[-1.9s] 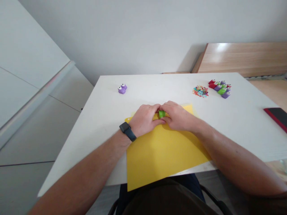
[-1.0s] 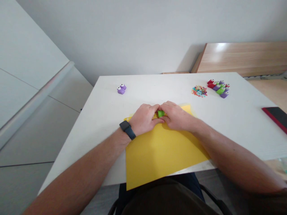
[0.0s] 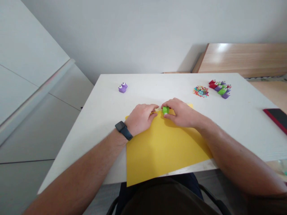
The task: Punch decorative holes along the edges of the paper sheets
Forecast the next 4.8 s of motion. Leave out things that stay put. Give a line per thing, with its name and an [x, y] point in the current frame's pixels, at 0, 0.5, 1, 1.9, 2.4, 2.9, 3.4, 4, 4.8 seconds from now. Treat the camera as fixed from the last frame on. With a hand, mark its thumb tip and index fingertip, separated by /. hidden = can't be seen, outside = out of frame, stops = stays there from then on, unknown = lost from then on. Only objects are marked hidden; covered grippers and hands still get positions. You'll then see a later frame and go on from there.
left hand: [156, 114]/[159, 108] [156, 113]/[158, 109] [156, 113]/[158, 109] [156, 114]/[158, 110] [166, 121]/[161, 108] [168, 120]/[165, 110] [169, 119]/[165, 111] [168, 119]/[165, 111] [167, 121]/[164, 109]

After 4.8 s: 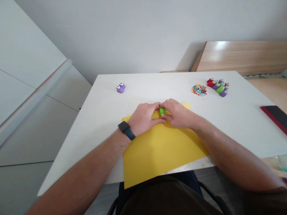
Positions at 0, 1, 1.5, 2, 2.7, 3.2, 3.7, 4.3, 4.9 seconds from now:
left hand: [165, 121]/[162, 109] [154, 112]/[157, 109] [154, 112]/[157, 109] [153, 113]/[157, 109] [166, 122]/[162, 106] [166, 117]/[163, 111] [166, 116]/[163, 111] [168, 119]/[163, 109] [158, 113]/[160, 106]

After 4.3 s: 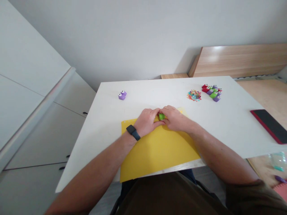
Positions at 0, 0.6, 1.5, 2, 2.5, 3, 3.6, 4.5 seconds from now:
left hand: [166, 123]/[162, 114] [157, 118]/[159, 111] [155, 117]/[158, 112] [155, 117]/[158, 112] [165, 125]/[162, 111] [166, 122]/[164, 114] stops

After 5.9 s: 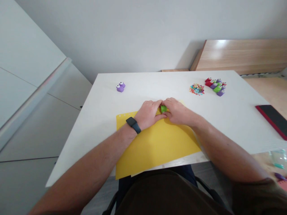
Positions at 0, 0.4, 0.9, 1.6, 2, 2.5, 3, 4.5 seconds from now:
green craft hole punch: [164, 109] [165, 106] [173, 96] [182, 90] [188, 89] [191, 91] [191, 92] [193, 89]
left hand: [167, 115]/[163, 107] [160, 113]/[159, 103] [156, 113]/[158, 104] stops
right hand: [166, 113]/[162, 109] [165, 111]/[162, 106] [171, 100]/[170, 94] [184, 83]/[181, 91] [189, 83]/[186, 92] [190, 87]/[192, 96] [190, 87]/[192, 96] [194, 84]/[194, 95]

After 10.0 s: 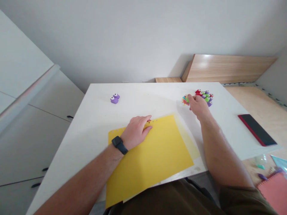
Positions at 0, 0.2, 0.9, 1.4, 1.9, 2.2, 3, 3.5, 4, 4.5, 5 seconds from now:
green craft hole punch: [187, 99] [186, 101] [186, 100] [187, 100] [186, 99] [186, 101] [184, 100] [175, 102] [171, 107] stops
left hand: [151, 127]/[152, 118] [151, 127]/[153, 118] [151, 127]/[152, 118] [151, 127]/[152, 118] [151, 127]/[152, 118] [151, 127]/[152, 118] [151, 126]/[152, 118] [151, 126]/[152, 117] [149, 126]/[152, 117] [150, 128]/[151, 123] [151, 128]/[149, 127]
right hand: [188, 95]/[188, 105] [186, 96]/[187, 106] [187, 95]/[186, 104] [188, 94]/[187, 104] [187, 95]/[186, 104] [187, 96]/[187, 106] [185, 96]/[186, 100] [174, 105]/[173, 100] [169, 110]/[168, 105] stops

